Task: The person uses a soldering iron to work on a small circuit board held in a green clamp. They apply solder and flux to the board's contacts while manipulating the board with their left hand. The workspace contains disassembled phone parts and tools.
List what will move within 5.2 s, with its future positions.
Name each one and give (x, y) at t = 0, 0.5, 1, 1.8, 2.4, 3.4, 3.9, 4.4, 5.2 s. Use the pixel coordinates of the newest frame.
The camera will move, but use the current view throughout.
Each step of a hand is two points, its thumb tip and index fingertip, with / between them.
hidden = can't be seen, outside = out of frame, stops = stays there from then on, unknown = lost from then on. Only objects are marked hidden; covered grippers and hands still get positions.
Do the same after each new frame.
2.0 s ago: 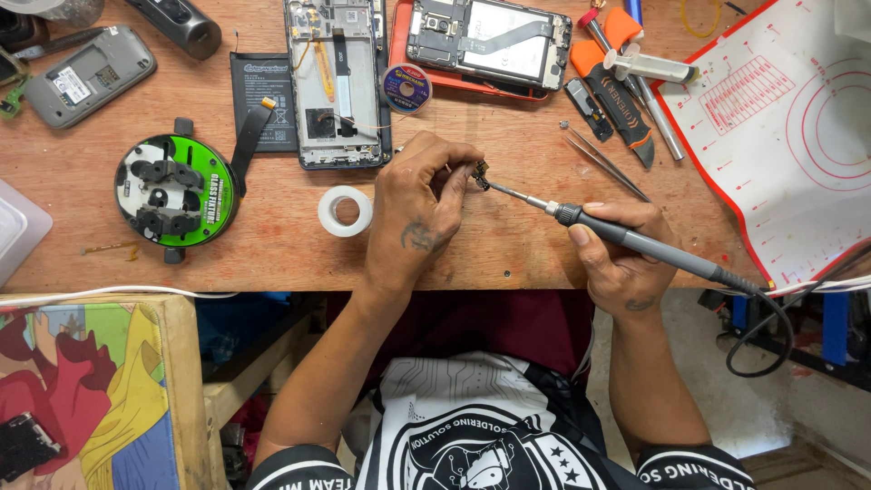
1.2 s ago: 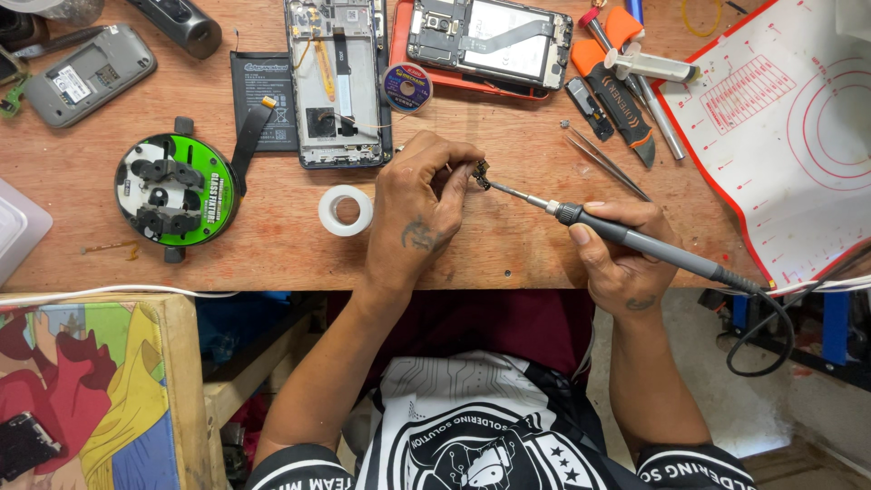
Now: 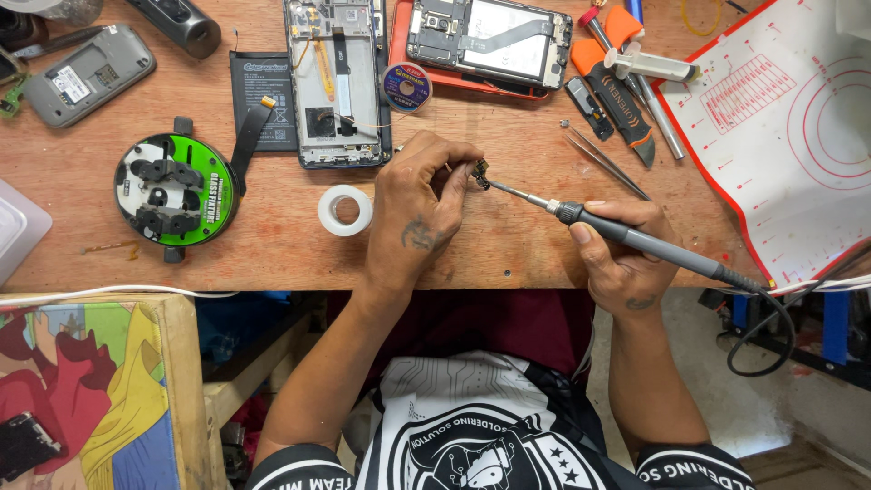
grey soldering iron: (626, 237) (627, 236) (626, 236) (655, 225) (662, 161) (612, 257) stops
left hand: (469, 163)/(479, 154) (469, 165)/(480, 155) (470, 165)/(479, 155) (465, 165)/(475, 154) (467, 161)/(474, 154) (477, 206)/(470, 156) stops
right hand: (577, 223)/(601, 209) (576, 224)/(601, 211) (576, 223)/(601, 210) (623, 214)/(633, 207) (609, 165)/(620, 160) (587, 249)/(603, 232) (576, 254)/(591, 234) (576, 249)/(591, 233) (580, 247)/(593, 229)

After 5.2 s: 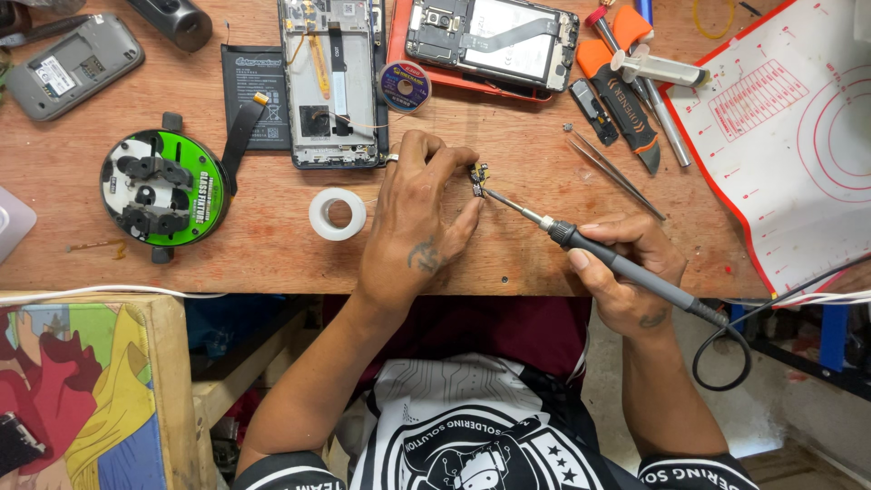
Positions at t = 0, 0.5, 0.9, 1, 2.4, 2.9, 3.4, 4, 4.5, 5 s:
grey soldering iron: (610, 259) (615, 254) (611, 259) (611, 259) (699, 239) (710, 237) outside (692, 245) stops
flux syringe: (660, 68) (660, 68) (660, 68) (660, 68) (660, 68) (657, 75) (525, 78) (454, 131) (485, 114) (492, 114)
left hand: (478, 205)/(473, 156) (478, 207)/(474, 154) (480, 205)/(475, 154) (480, 205)/(475, 154) (520, 151)/(511, 151) (611, 81)/(627, 41) (511, 8)/outside (449, 68)/(469, 38) (469, 53)/(510, 89) (477, 61)/(512, 89)
right hand: (580, 251)/(594, 233) (586, 245)/(599, 229) (582, 248)/(595, 234) (581, 248)/(595, 234) (713, 255)/(718, 243) (755, 262)/(720, 246) outside (706, 245)/(684, 231) stops

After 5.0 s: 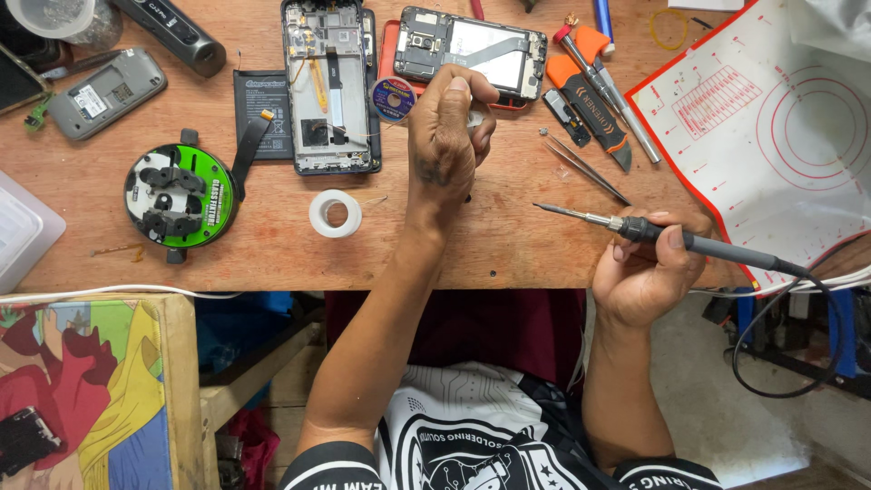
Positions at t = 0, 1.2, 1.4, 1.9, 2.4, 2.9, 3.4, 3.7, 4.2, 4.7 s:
grey soldering iron: (667, 237) (650, 234) (620, 231) (601, 231) (600, 230) (602, 232) (602, 229) (603, 232) (650, 229) (674, 236)
flux syringe: (472, 120) (468, 119) (467, 118) (466, 120) (463, 121) (458, 122) (461, 122) (448, 124) (466, 107) (529, 114)
left hand: (458, 78)/(491, 102) (446, 81)/(481, 102) (445, 80)/(480, 101) (450, 83)/(483, 100) (444, 84)/(480, 102) (437, 82)/(474, 98) (439, 82)/(476, 100) (419, 79)/(463, 95) (448, 79)/(462, 65) (570, 76)/(526, 78)
right hand: (676, 232)/(657, 230) (637, 228)/(635, 218) (595, 226)/(598, 212) (568, 226)/(573, 210) (565, 225)/(573, 210) (569, 227)/(575, 211) (566, 225)/(574, 208) (571, 226)/(577, 210) (642, 222)/(641, 209) (691, 239)/(680, 224)

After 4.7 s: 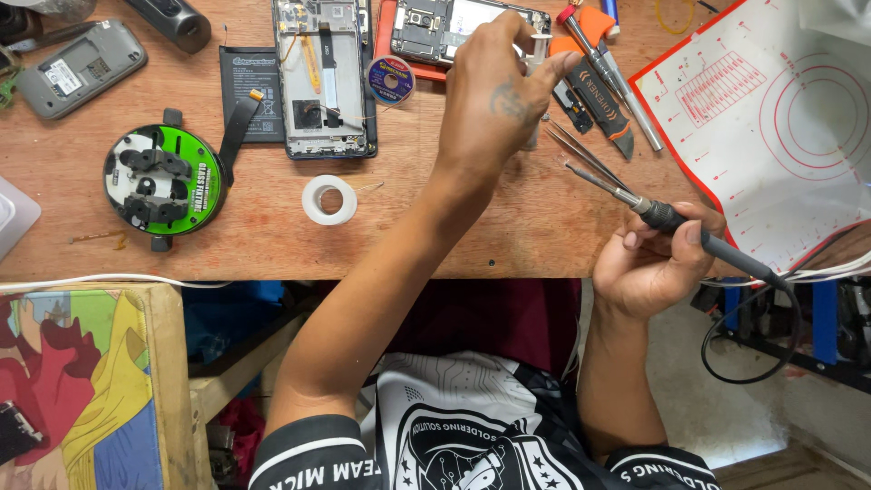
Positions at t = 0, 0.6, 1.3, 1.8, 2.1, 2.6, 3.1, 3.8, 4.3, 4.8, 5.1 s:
grey soldering iron: (680, 226) (672, 226) (656, 223) (598, 262) (589, 269) (595, 258) (588, 262) (585, 267) stops
flux syringe: (533, 93) (555, 106) stops
left hand: (579, 50)/(531, 52) (448, 149)/(468, 135) (460, 161)/(461, 150) (464, 161)/(471, 151) stops
right hand: (698, 230)/(687, 213) (681, 223)/(671, 211) (652, 219)/(648, 209) (574, 254)/(591, 236) (561, 257)/(572, 242) (570, 247)/(583, 232) (563, 253)/(576, 236) (559, 256)/(569, 241) (557, 256)/(567, 241) stops

